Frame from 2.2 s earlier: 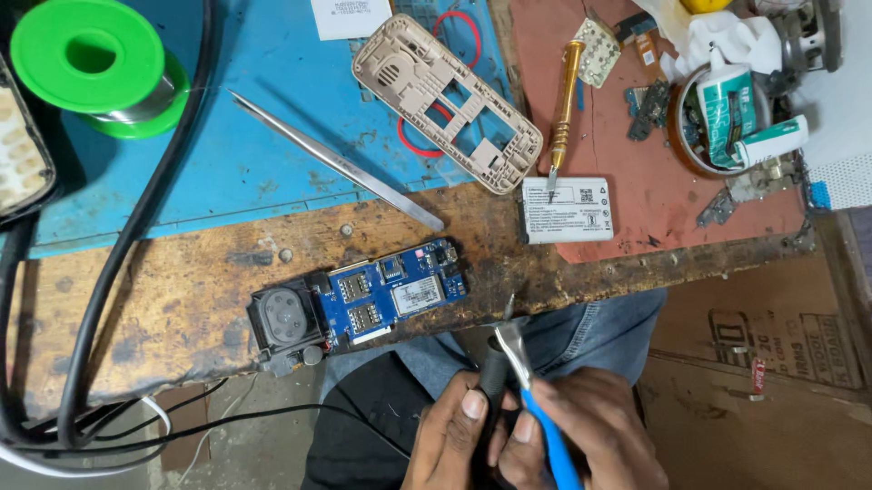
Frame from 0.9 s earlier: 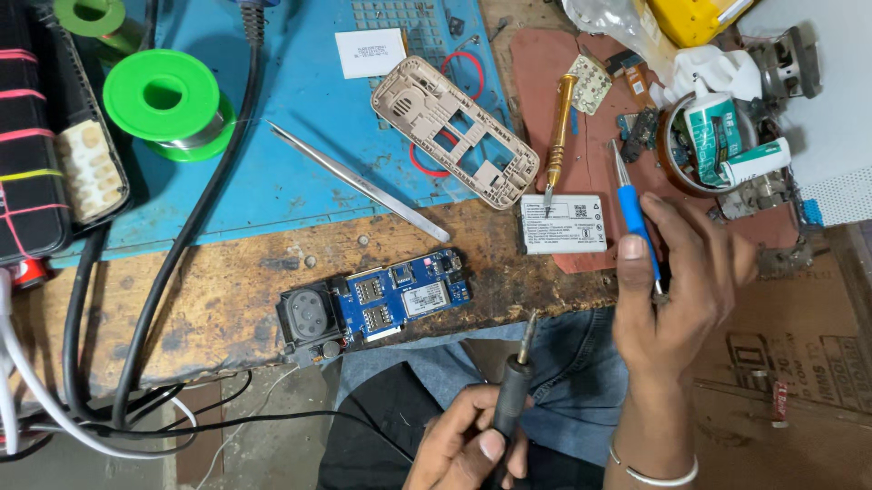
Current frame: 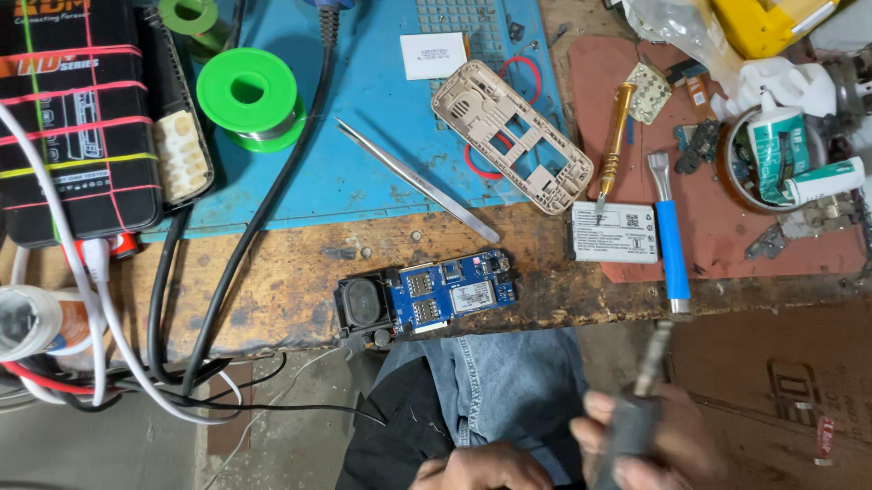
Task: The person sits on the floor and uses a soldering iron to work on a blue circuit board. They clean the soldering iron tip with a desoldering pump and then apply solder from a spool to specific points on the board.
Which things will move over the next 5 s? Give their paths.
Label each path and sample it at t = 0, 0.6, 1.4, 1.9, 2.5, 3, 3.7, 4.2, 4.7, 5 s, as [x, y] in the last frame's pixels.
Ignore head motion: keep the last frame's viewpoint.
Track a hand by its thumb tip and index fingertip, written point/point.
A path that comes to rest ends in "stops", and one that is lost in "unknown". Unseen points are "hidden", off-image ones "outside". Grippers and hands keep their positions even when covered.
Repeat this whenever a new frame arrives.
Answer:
soldering iron with dark grey handle: [631, 429] [534, 340] [530, 371] [545, 356] [563, 343] [579, 335] [633, 332] [655, 390] [673, 445] [641, 458]
small green spool of copper wire: [195, 23] [195, 23] [195, 23] [195, 23] [195, 23] [286, 124] [402, 251] [495, 378] [491, 375] [487, 377]
left hand: [534, 479]/[502, 466] [426, 350]/[333, 231] [407, 332]/[326, 232] [415, 331]/[350, 234] [408, 348]/[335, 261] unknown
right hand: [577, 449]/[569, 389] [514, 337]/[560, 279] [505, 366]/[541, 336] [514, 346]/[556, 309] [530, 342]/[566, 304] [554, 335]/[590, 301] [589, 337]/[600, 299] [548, 430]/[624, 388] [520, 454]/[571, 442] [511, 427]/[522, 404]

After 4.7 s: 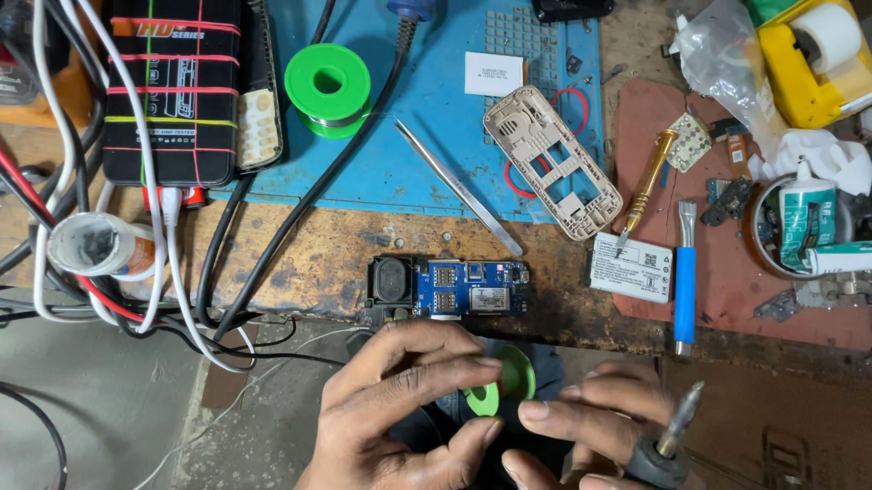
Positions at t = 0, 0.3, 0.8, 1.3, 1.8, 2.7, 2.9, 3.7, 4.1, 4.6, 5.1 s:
soldering iron with dark grey handle: [654, 465] [624, 478] [670, 468] [784, 461] [823, 458] [707, 407] [692, 404] [644, 409] [648, 405] [607, 366] [621, 380]
small green spool of copper wire: [497, 381] [493, 383] [440, 367] [426, 365] [475, 402] [482, 436] [469, 427] [436, 452] [426, 454] [446, 417] [452, 405]
left hand: [493, 428]/[484, 366] [491, 426]/[472, 366] [450, 411]/[406, 392] [450, 400]/[398, 388] [484, 438]/[485, 378] [505, 470]/[501, 360] [497, 442]/[494, 378] [517, 464]/[509, 414] [515, 433]/[501, 405] [500, 363]/[483, 343] [496, 352]/[486, 338]
right hand: [513, 451]/[561, 444] [508, 429]/[522, 408] [515, 437]/[549, 441] [592, 470]/[607, 461] [641, 472]/[640, 455] [639, 423]/[701, 415] [622, 427]/[682, 422] [561, 433]/[641, 406] [556, 428]/[630, 406] [522, 362]/[579, 346] [605, 369]/[633, 333]

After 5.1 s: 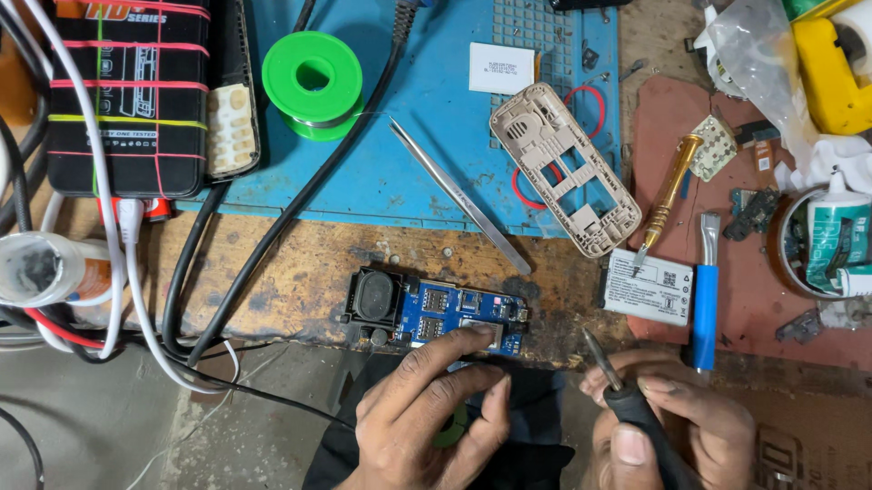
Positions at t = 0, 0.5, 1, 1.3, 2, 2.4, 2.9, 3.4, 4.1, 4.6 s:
soldering iron with dark grey handle: [640, 419] [608, 423] [606, 422] [588, 444] [512, 424] [509, 425] stops
blue phone circuit board: [443, 312] [439, 312] [441, 313] [439, 313] [424, 311] stops
small green spool of copper wire: [451, 427] [448, 424] [420, 451] [388, 434] [380, 422] stops
left hand: [503, 383]/[493, 370] [503, 381]/[487, 368] [485, 398]/[464, 390] [452, 381]/[430, 372] [440, 378]/[421, 367] stops
right hand: [622, 405]/[655, 368] [581, 409]/[609, 386] [576, 419]/[626, 395] [556, 411]/[590, 397] [489, 402]/[514, 384] [488, 405]/[511, 386] stops

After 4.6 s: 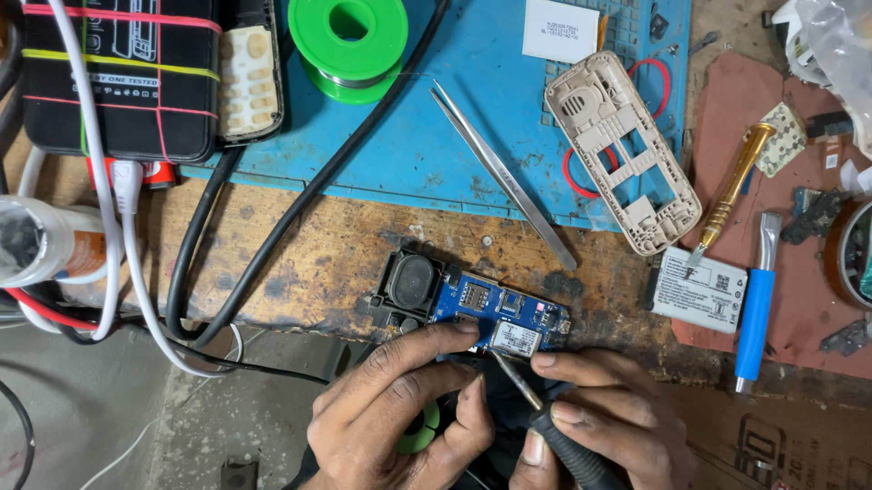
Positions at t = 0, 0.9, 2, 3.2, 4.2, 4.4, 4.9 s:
soldering iron with dark grey handle: [559, 440] [556, 437] [554, 438] [602, 244] [511, 131] [504, 128] [507, 122]
right hand: [532, 416]/[565, 397] [527, 416]/[558, 396] [528, 422]/[558, 401] [561, 264]/[616, 212] [538, 146]/[541, 143] [535, 123]/[533, 132] [555, 119]/[534, 151]

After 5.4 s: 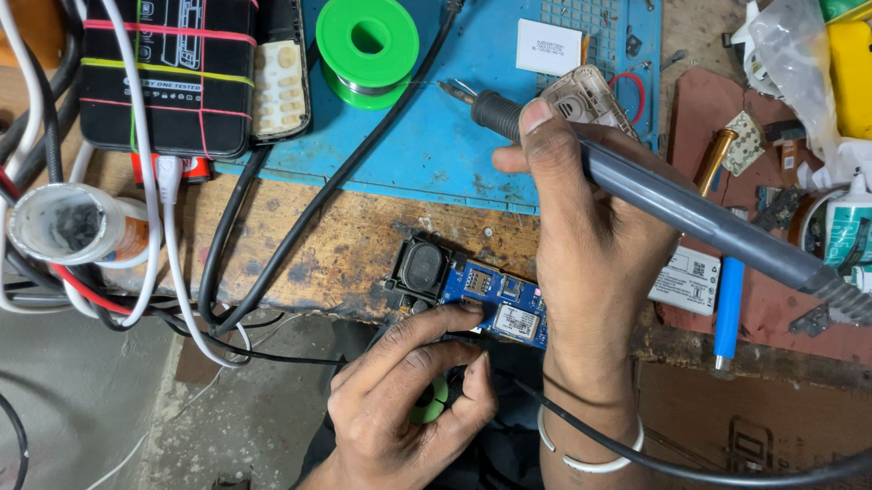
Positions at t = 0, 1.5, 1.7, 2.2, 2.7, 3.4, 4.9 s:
soldering iron with dark grey handle: [507, 118] [584, 142] [647, 366] [560, 416] [554, 411] stops
right hand: [547, 114]/[531, 138] [627, 223]/[612, 203] [625, 342]/[623, 318] [550, 410]/[588, 395] [543, 403]/[576, 386] [534, 403]/[571, 380] [541, 400]/[577, 379]

